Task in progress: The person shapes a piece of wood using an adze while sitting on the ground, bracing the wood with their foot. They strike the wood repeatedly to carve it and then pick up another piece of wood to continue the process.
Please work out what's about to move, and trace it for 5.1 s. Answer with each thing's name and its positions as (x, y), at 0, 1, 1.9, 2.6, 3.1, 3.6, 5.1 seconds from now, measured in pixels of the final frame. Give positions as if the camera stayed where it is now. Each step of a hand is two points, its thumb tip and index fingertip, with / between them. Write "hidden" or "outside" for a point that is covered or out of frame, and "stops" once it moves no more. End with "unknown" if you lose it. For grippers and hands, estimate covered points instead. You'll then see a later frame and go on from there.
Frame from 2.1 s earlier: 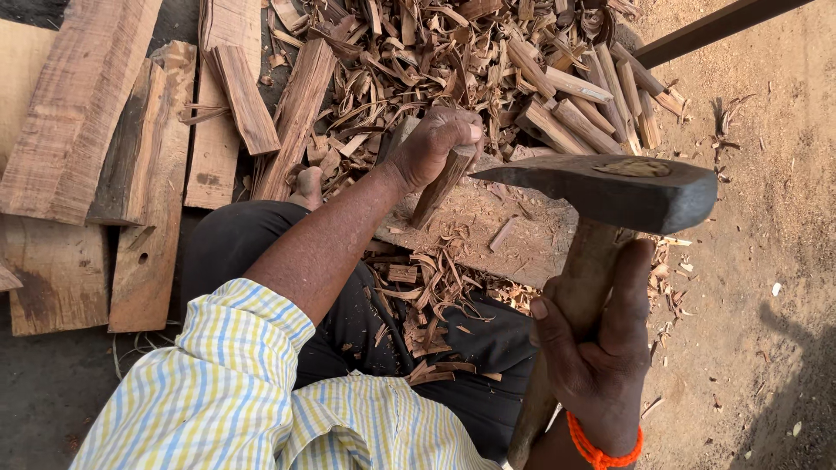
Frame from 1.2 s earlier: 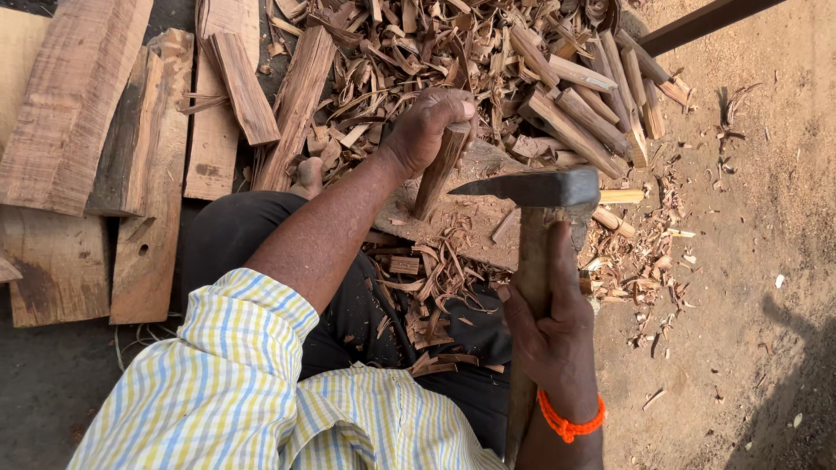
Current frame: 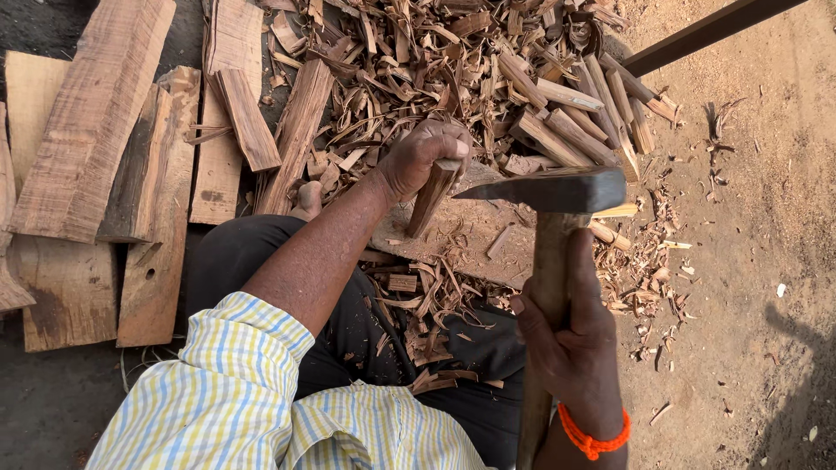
adze with wooden handle: (553, 261) (510, 269) (547, 290) (468, 285) (591, 314) (589, 318) (578, 295)
carved wooden stick: (432, 197) (433, 188) (442, 174) (617, 39) (645, 97) stops
left hand: (459, 145)/(458, 165) (450, 115)/(447, 133) (483, 142)/(470, 130) (721, 75)/(665, 60) (471, 173)/(451, 129) (521, 348)/(523, 305) (433, 287)/(403, 255)
right hand: (519, 304)/(570, 232) (495, 302)/(530, 239) (521, 305)/(570, 256) (453, 314)/(451, 258) (561, 303)/(614, 269) (565, 311)/(607, 272) (453, 247)/(468, 269)

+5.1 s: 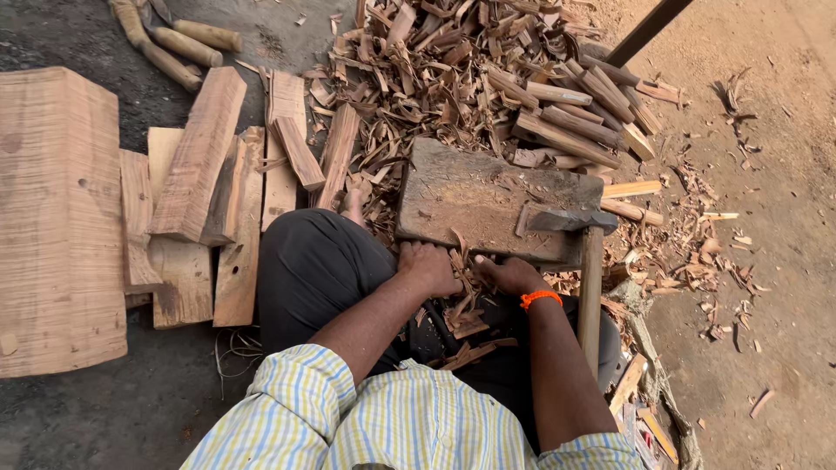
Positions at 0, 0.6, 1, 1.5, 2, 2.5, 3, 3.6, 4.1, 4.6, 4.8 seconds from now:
handful of wood shavings: (464, 274) (467, 258) (468, 229) hidden hidden hidden hidden hidden hidden hidden hidden
left hand: (459, 290)/(432, 270) (455, 278)/(442, 274) (430, 246)/(449, 220) (465, 225)/(458, 209) (452, 285)/(417, 263) (451, 288)/(424, 275) (445, 282)/(435, 264) (485, 134)/(456, 53) (450, 283)/(417, 273) (444, 279)/(435, 264) (440, 273)/(425, 259)
right hand: (478, 261)/(501, 285) (471, 274)/(486, 270) (476, 240)/(485, 232) (477, 282)/(482, 269) (460, 272)/(488, 274) (456, 285)/(474, 278) (461, 282)/(466, 262) (519, 167)/(560, 109) (478, 283)/(484, 287) (462, 282)/(469, 277) (463, 274)/(469, 270)

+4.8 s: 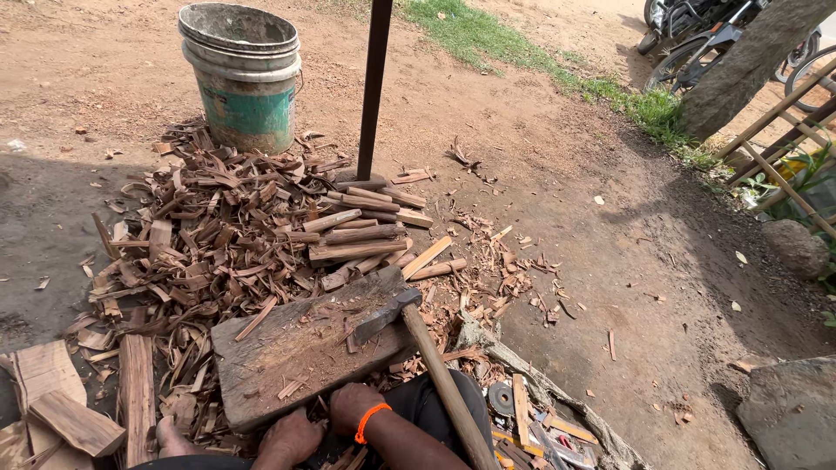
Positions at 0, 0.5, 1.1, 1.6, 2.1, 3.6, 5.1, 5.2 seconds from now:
short rough wood block: (76, 423) (76, 423) (76, 423) (76, 423) (76, 423) (92, 424) (139, 343) (155, 342)
left hand: (324, 424)/(304, 419) (326, 424)/(313, 416) (191, 351)/(136, 331) outside unknown
right hand: (336, 415)/(344, 404) (330, 419)/(333, 406) (353, 318)/(353, 253) (468, 452)/(480, 394) (469, 445)/(483, 381) unknown

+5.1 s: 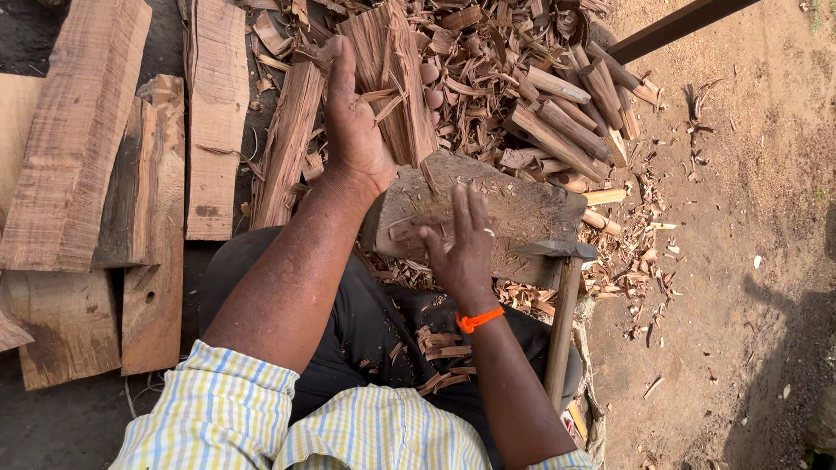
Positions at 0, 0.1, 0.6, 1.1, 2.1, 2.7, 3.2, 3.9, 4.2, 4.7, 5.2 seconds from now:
adze with wooden handle: (564, 311) (564, 311) (564, 311) (564, 311) (511, 272) (780, 307) (528, 229) (553, 250) (574, 271) (788, 278) (544, 263)
short rough wood block: (395, 85) (406, 95) (426, 127) (433, 111) (432, 165) (437, 181) (440, 180) (467, 186) (448, 189) (451, 196) (444, 203)
left hand: (336, 47)/(410, 43) (361, 52)/(423, 50) (419, 84)/(422, 79) (425, 69)/(442, 94) (443, 126)/(449, 123) (452, 137)/(458, 149) (452, 133)/(463, 147) (437, 216)/(454, 169) (469, 183)/(459, 149) (468, 152)/(476, 153) (463, 150)/(468, 168)
right hand: (408, 238)/(447, 190) (416, 246)/(459, 201) (385, 261)/(410, 209) (567, 326)/(631, 241) (489, 308)/(511, 245) (670, 364)/(806, 306) (501, 279)/(548, 204) (532, 284)/(576, 224) (546, 315)/(598, 246) (630, 312)/(750, 252) (514, 309)/(565, 239)

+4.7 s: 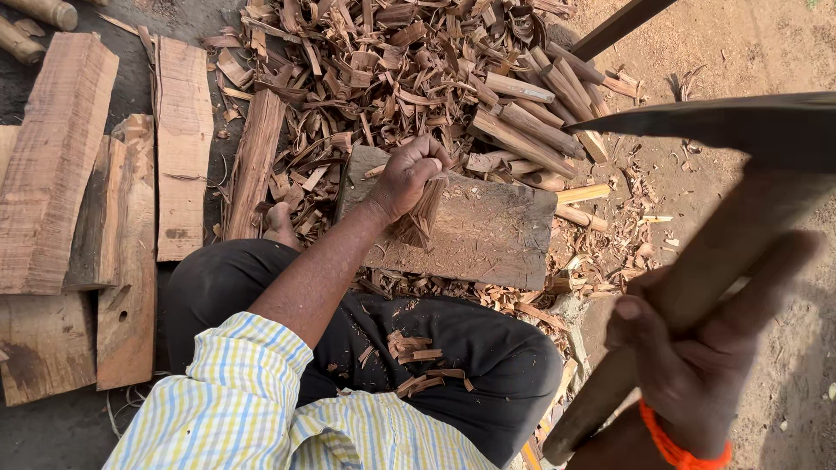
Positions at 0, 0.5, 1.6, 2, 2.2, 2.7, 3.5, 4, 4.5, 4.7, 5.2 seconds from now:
adze with wooden handle: (712, 255) (506, 264) (524, 252) (573, 258) (572, 254) (541, 250) (498, 257) (559, 264) (522, 257) (513, 240) (531, 263)
short rough wood block: (423, 209) (418, 216) (427, 213) (449, 219) (447, 216) (431, 209) (426, 204) (435, 211) (431, 214) (429, 213) (438, 205)
left hand: (434, 166)/(442, 167) (430, 165)/(438, 181) (441, 159)/(446, 178) (467, 180)/(466, 194) (463, 173)/(464, 191) (432, 160)/(447, 176) (431, 148)/(437, 165) (439, 165)/(439, 181) (439, 164)/(446, 182) (431, 155)/(440, 173) (445, 171)/(447, 185)
right hand: (578, 301)/(677, 234) (481, 310)/(524, 239) (490, 292)/(547, 219) (544, 296)/(602, 224) (538, 294)/(599, 223) (500, 277)/(561, 205) (475, 299)/(516, 231) (529, 318)/(594, 243) (493, 297)/(543, 220) (479, 274)/(533, 202) (507, 309)/(561, 234)

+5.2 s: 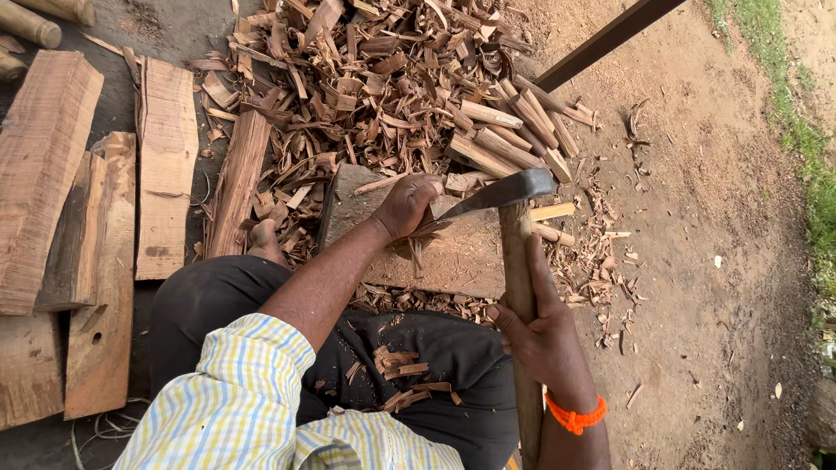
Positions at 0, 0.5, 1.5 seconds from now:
adze with wooden handle: (519, 268) (628, 258) hidden
short rough wood block: (425, 219) (427, 223) (699, 86)
left hand: (431, 186)/(432, 200) (430, 188)/(431, 204) (347, 86)/(384, 106)
right hand: (498, 312)/(545, 239) (574, 310)/(631, 258) (588, 318)/(685, 246)

